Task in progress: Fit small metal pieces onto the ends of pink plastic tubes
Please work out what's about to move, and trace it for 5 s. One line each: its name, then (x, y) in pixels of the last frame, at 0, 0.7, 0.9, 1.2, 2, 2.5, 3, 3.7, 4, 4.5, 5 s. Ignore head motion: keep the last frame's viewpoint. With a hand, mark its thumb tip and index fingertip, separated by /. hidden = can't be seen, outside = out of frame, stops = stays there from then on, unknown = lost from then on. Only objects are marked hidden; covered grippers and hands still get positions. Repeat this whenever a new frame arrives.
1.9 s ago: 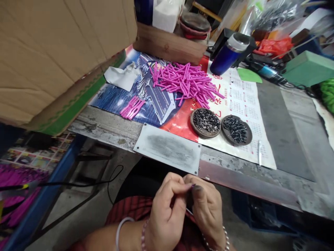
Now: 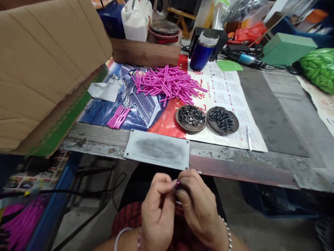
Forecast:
pink plastic tube: (178, 183) (161, 174) (164, 176) (165, 180) (173, 179) (173, 180) (171, 180) (172, 178) (174, 178) (176, 181) (176, 182)
left hand: (170, 189)/(178, 191) (160, 178)/(160, 175) (163, 179)/(163, 177) (166, 182)/(165, 180) (176, 182)/(175, 182) (173, 182)/(174, 183) (172, 182)/(174, 182) (174, 179)/(175, 179) (175, 181)/(175, 180) (175, 185)/(175, 184) (173, 187)/(177, 191)
right hand: (178, 187)/(176, 193) (170, 181)/(162, 177) (167, 179)/(159, 175) (174, 190)/(173, 193) (181, 180)/(179, 185) (181, 184)/(176, 180) (182, 185)/(178, 184) (184, 179)/(181, 177) (182, 181)/(182, 181) (179, 185)/(178, 185) (179, 184)/(177, 187)

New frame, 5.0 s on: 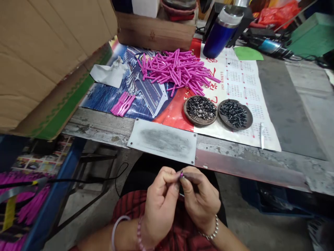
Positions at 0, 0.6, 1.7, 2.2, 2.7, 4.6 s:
pink plastic tube: (181, 174) hidden hidden hidden (179, 150) (165, 170)
small metal piece: (183, 176) hidden hidden hidden (181, 148) (170, 161)
left hand: (178, 179)/(182, 183) (183, 185)/(190, 189) (130, 149)/(143, 147) (157, 139)/(167, 143) (176, 149)/(181, 150) (169, 170)/(171, 167)
right hand: (184, 176)/(182, 180) (191, 173)/(188, 188) unknown

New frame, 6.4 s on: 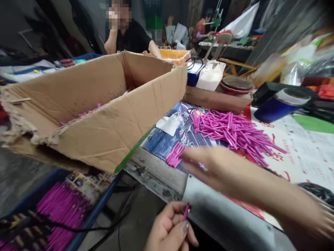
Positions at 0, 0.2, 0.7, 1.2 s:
pink plastic tube: (186, 213) (183, 210) (197, 229) hidden
white tissue: (170, 123) (165, 125) (193, 181) outside
left hand: (190, 219)/(192, 214) (187, 212)/(188, 209) (198, 236)/(200, 236) outside

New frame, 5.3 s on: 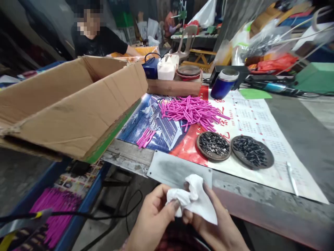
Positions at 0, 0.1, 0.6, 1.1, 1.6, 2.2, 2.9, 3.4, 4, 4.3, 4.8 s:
white tissue: (194, 199) (194, 200) (178, 202) (186, 221) (177, 231) (173, 240) (164, 231) (166, 211) (165, 208) (172, 221) (165, 226)
left hand: (182, 199)/(181, 202) (181, 198)/(179, 202) (178, 199)/(183, 194) (177, 218)/(190, 213) (173, 219)/(181, 223) (174, 217)/(175, 226) (163, 208)/(165, 226) (165, 219)/(171, 218) (167, 218)/(168, 202) (168, 212)/(172, 204) (164, 210)/(166, 202)
right hand: (203, 182)/(184, 184) (204, 184)/(186, 184) (184, 212)/(180, 190) (171, 224)/(156, 209) (177, 215)/(177, 223) (181, 208)/(188, 230) (170, 221)/(170, 232) (165, 215)/(167, 226) (162, 208)/(169, 223) (176, 196)/(178, 214) (167, 207)/(171, 216)

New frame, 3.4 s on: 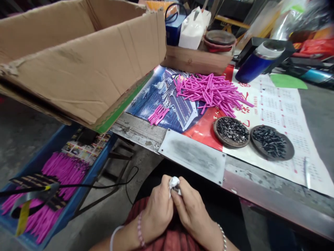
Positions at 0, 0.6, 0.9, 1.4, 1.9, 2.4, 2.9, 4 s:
white tissue: (174, 184) (172, 182) (179, 193) (173, 196) (171, 195) (171, 193) (170, 192) (168, 194)
left hand: (173, 191)/(178, 191) (172, 190)/(174, 177) (176, 186)/(179, 179) (172, 183)/(172, 177) (165, 181)/(165, 181) (168, 183)/(168, 180) (169, 184)/(167, 173) (170, 188)/(168, 184)
right hand: (175, 188)/(175, 197) (172, 182)/(176, 194) (186, 172)/(185, 188) (177, 182)/(178, 189) (213, 178)/(183, 184) (181, 183)/(180, 187) (179, 184)/(184, 196) (178, 185)/(181, 198)

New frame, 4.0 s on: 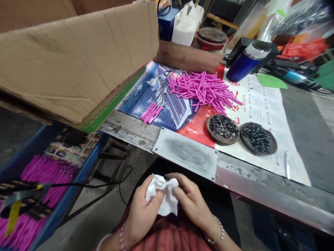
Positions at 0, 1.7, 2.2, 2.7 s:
white tissue: (163, 194) (141, 102) (142, 84) (149, 87)
left hand: (165, 187)/(163, 184) (142, 94)/(140, 92) (138, 77)/(138, 77) (150, 67)/(150, 70)
right hand: (173, 185)/(176, 197) (210, 155)/(190, 165) unknown

